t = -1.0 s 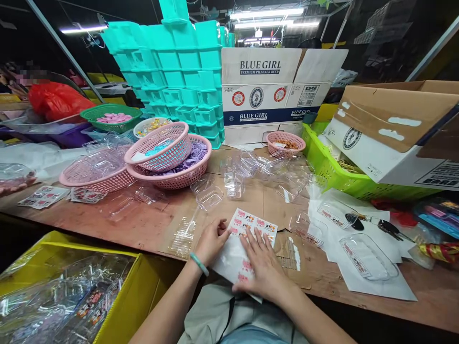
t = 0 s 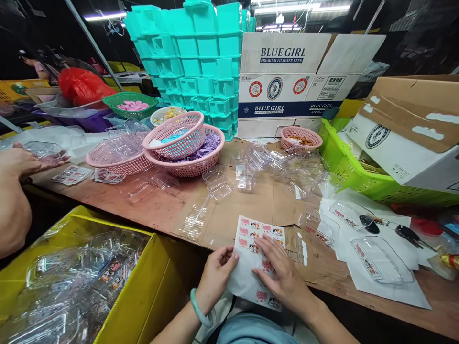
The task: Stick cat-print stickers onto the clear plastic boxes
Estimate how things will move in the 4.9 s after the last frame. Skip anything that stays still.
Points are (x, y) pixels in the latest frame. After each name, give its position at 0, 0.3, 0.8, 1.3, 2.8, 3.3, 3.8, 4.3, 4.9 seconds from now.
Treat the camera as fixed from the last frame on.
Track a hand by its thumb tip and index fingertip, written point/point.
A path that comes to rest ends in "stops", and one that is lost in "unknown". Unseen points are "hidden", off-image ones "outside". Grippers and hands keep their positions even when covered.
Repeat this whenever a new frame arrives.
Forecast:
cat-print sticker sheet: (257, 262) (265, 255) (268, 246) (268, 244) (263, 222) stops
clear plastic box: (219, 189) (219, 189) (219, 189) (219, 189) (230, 206) (255, 213) (258, 222) (257, 222) (268, 225)
cat-print sticker: hidden (260, 226) (264, 220) (265, 220) (249, 188) (291, 187) (261, 219) (261, 220) (271, 226)
left hand: (242, 256)/(243, 255) (254, 235)/(261, 236) (258, 229)/(264, 225) (257, 231)/(264, 223) (220, 202)/(221, 199) (246, 210)/(246, 199) (250, 214)/(252, 207) (250, 214)/(253, 207) (261, 223)/(258, 209)
right hand: (258, 269)/(255, 242) (254, 234)/(251, 227) (258, 225)/(257, 218) (259, 221)/(257, 215) (240, 207)/(256, 182) (277, 210)/(281, 196) (264, 215)/(266, 224) (263, 217)/(266, 226) (273, 227)/(285, 205)

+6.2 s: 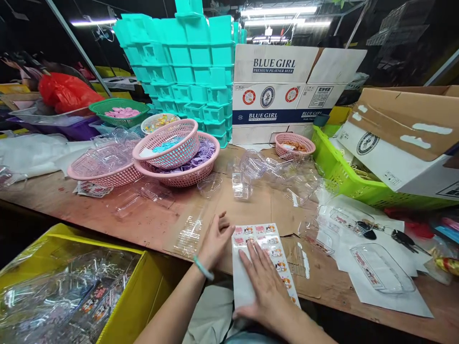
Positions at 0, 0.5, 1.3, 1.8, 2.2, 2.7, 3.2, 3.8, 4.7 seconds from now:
cat-print sticker sheet: (261, 268) (266, 278) (268, 241) (251, 243) stops
clear plastic box: (209, 184) (209, 184) (209, 184) (209, 184) (207, 184) (252, 224) (256, 232) (251, 233) (250, 234)
cat-print sticker: (243, 230) (251, 237) (287, 217) (252, 219) (266, 208) (276, 207) (261, 227) (254, 231) (251, 230)
left hand: (236, 225)/(228, 213) (251, 257)/(248, 259) (246, 227)/(245, 226) (247, 220)/(249, 223) (200, 187)/(199, 185) (243, 216)/(246, 206) (249, 224)/(252, 216) (249, 225)/(252, 215) (254, 233)/(251, 215)
right hand: (241, 298)/(242, 246) (249, 282)/(252, 248) (295, 214)/(289, 212) (252, 227)/(254, 212) (261, 208)/(262, 204) (272, 217)/(277, 201) (269, 226)/(268, 234) (255, 229)/(262, 238) (255, 231)/(259, 239)

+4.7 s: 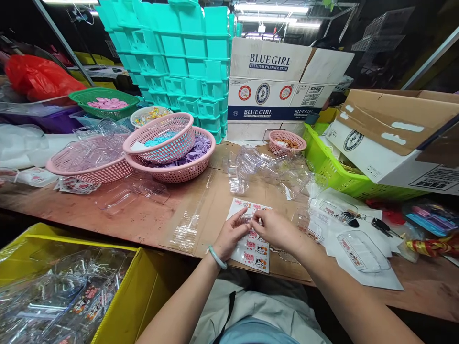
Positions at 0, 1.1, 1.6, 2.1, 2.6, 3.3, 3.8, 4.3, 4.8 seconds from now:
cat-print sticker sheet: (248, 235) (248, 235) (245, 234) (250, 249) (261, 251) (256, 239) stops
clear plastic box: (247, 226) (262, 225) (283, 198) stops
clear plastic box: hidden hidden hidden hidden hidden (251, 160) (249, 158) (259, 204) (257, 229)
cat-print sticker: (250, 222) (262, 225) (283, 205) stops
cat-print sticker: hidden hidden (245, 202) (249, 205) (254, 209) (256, 209) (258, 207) (280, 203) (260, 224)
left hand: (252, 225)/(248, 208) (257, 227)/(255, 204) (239, 213)/(236, 211) (241, 210)/(245, 213) (248, 212)/(250, 221) (249, 205)/(254, 208) (264, 209)/(264, 208) (244, 204)/(243, 194) (248, 224)/(247, 214)
right hand: (252, 223)/(256, 231) (276, 230)/(271, 204) (277, 208)/(276, 194) (242, 218)/(239, 206) (254, 208)/(248, 204) (254, 212)/(254, 205) (253, 146)/(240, 129) (272, 200)/(286, 183) (266, 224)/(267, 234)

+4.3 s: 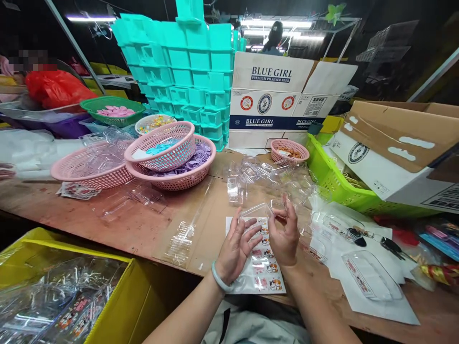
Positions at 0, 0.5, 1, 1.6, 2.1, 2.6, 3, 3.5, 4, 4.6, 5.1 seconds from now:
cat-print sticker sheet: (252, 255) (252, 255) (252, 255) (252, 255) (252, 255) (249, 254) (256, 276) (258, 276) (259, 276) (261, 270) (249, 264)
clear plastic box: (257, 220) (254, 246) (251, 246) (253, 243) (264, 249) (334, 219) stops
cat-print sticker: (279, 219) (257, 240) (254, 241) (255, 242) (263, 253) (333, 219) stops
cat-print sticker: hidden hidden hidden hidden hidden (259, 223) (258, 229) (264, 234) (266, 236) (279, 225) (255, 232)
left hand: (241, 219)/(241, 207) (244, 241)/(244, 229) (242, 240)/(244, 229) (251, 245)/(246, 231) (252, 253)/(249, 230) (248, 226)/(241, 223) (249, 241)/(242, 216) (248, 230)/(244, 214) (248, 229)/(246, 218) (246, 231)/(243, 218) (255, 226)/(259, 226)
right hand: (271, 215)/(286, 197) (263, 242)/(265, 253) (257, 242)/(262, 255) (260, 240)/(269, 241) (284, 258)/(280, 230) (324, 220)/(329, 210) (250, 233)/(254, 220) (257, 234)/(259, 221) (256, 236)/(259, 224) (287, 221)/(280, 221) (252, 242)/(254, 220)

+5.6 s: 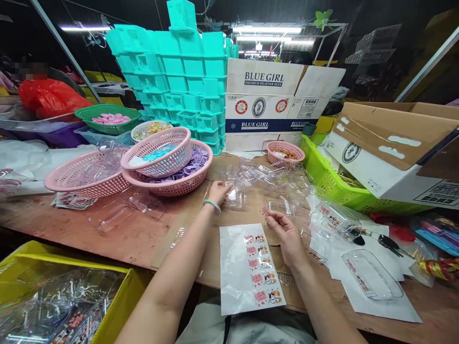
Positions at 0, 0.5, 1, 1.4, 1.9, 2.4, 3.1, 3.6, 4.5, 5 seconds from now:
clear plastic box: (234, 195) (235, 223) (236, 219) (226, 217) (226, 242) (247, 254) (248, 254) (249, 250) (196, 226) (197, 223)
cat-print sticker: (268, 213) (247, 198) (250, 203) (234, 193) (242, 219) (251, 250) (249, 251) (252, 247) (198, 233) (199, 230)
left hand: (232, 183)/(224, 181) (231, 224)/(222, 214) (214, 201)/(214, 202) (214, 208)/(216, 207) (215, 240)/(218, 228) (239, 240)/(245, 234) (241, 240)/(247, 236) (248, 255)/(246, 235) (221, 250)/(214, 237) (243, 239)/(245, 238)
right hand: (270, 218)/(269, 214) (247, 220)/(246, 201) (253, 216)/(248, 203) (239, 205)/(236, 189) (246, 205)/(250, 185) (255, 247)/(256, 255) (251, 246)/(252, 255) (257, 244)/(262, 234) (213, 224)/(212, 211) (256, 248)/(257, 236)

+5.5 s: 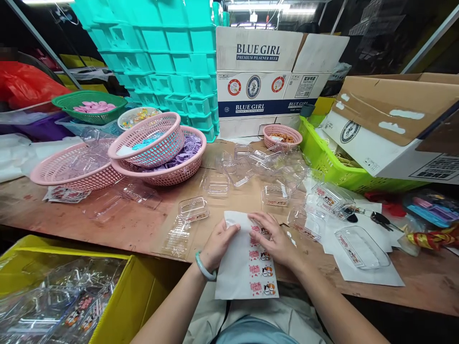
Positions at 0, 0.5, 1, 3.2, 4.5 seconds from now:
clear plastic box: (217, 185) (217, 185) (217, 185) (241, 229) (241, 228)
cat-print sticker: (260, 229) (257, 229) (270, 223) (245, 226) (245, 225)
left hand: (242, 225)/(242, 220) (239, 221)/(237, 223) (240, 219)/(238, 220) (235, 222)/(238, 210) (237, 223)/(238, 210)
right hand: (251, 232)/(246, 218) (254, 228)/(248, 227) (266, 225)/(265, 226) (244, 224)/(242, 214) (244, 223)/(242, 215)

